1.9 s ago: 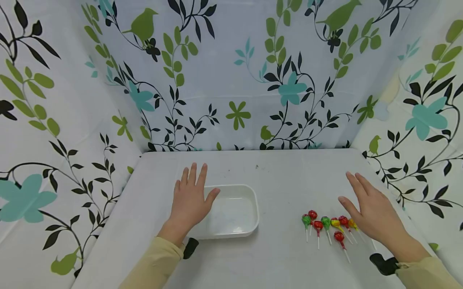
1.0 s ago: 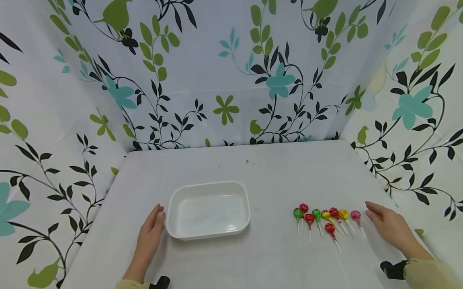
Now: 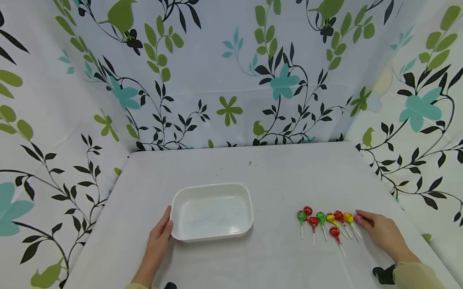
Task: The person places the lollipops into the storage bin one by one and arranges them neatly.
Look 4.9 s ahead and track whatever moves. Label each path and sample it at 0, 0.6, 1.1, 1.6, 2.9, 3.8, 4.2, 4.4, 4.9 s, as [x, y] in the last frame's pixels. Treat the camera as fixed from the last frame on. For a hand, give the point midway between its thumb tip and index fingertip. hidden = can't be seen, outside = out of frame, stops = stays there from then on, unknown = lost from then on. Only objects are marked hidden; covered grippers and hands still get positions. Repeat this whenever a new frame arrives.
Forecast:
pink lollipop: [358, 220] [358, 220] [364, 211] [328, 193] [194, 200] [183, 214] stops
right hand: [352, 216] [353, 217] [358, 208] [322, 192] [188, 200] [177, 213] [179, 211] stops

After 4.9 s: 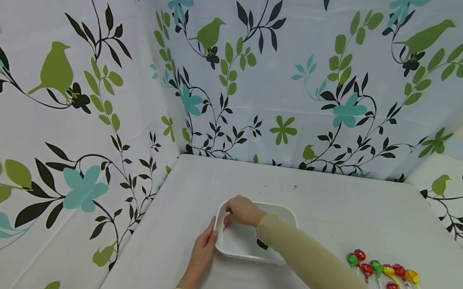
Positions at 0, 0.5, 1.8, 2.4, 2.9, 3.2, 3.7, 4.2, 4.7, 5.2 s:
yellow lollipop: [413, 279] hidden [416, 275] [423, 269] [380, 226] [321, 210] [262, 206] [241, 219] [237, 221] [236, 222]
right hand: [222, 217] [309, 197] [404, 266] [413, 262] [372, 222] [317, 207] [257, 204] [236, 218] [233, 219] [232, 218]

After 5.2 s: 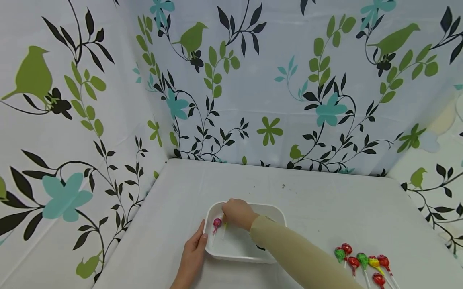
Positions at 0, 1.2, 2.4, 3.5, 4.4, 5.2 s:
red lollipop: [384, 262] [384, 262] [384, 262] [384, 260] [328, 215] [241, 217]
right hand: [221, 219] [222, 219] [387, 238] [376, 253] [322, 211] [236, 216]

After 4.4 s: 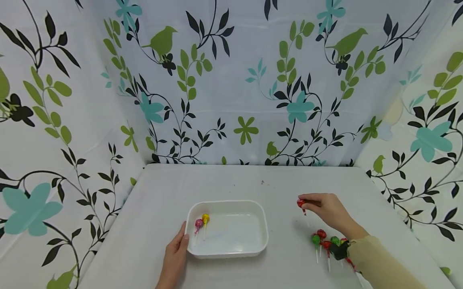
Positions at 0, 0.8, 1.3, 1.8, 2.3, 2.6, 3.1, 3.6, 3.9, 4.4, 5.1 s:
red lollipop: [302, 206] [221, 215] [213, 224] stops
right hand: [297, 202] [216, 214] [209, 223] [207, 224] [206, 224] [206, 224] [207, 220] [257, 201] [318, 207] [342, 233] [339, 241]

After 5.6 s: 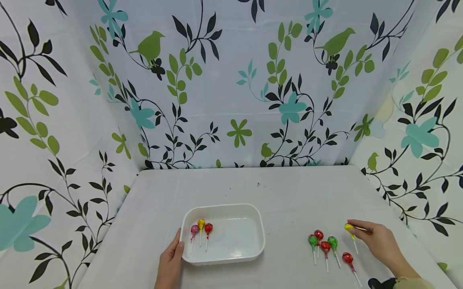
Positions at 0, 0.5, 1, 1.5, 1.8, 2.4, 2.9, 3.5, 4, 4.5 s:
yellow lollipop with red patch: [349, 230] [318, 211] [263, 211] [225, 217] [219, 219] [216, 225] stops
right hand: [345, 227] [313, 209] [258, 208] [219, 217] [213, 220] [209, 224] [209, 223] [209, 222] [226, 201] [325, 203]

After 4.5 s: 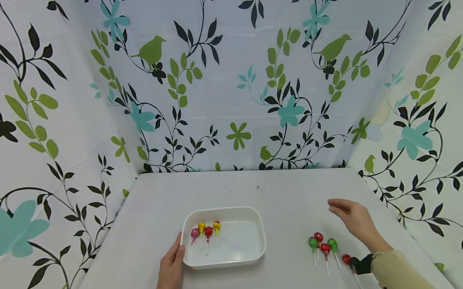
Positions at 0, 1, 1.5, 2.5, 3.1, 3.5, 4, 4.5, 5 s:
red lollipop: [347, 260] [349, 261] [349, 245] [229, 218] [223, 223] [223, 228] [224, 231] stops
right hand: [324, 205] [341, 254] [342, 242] [224, 217] [220, 224] [219, 224] [218, 227] [217, 231] [217, 231]

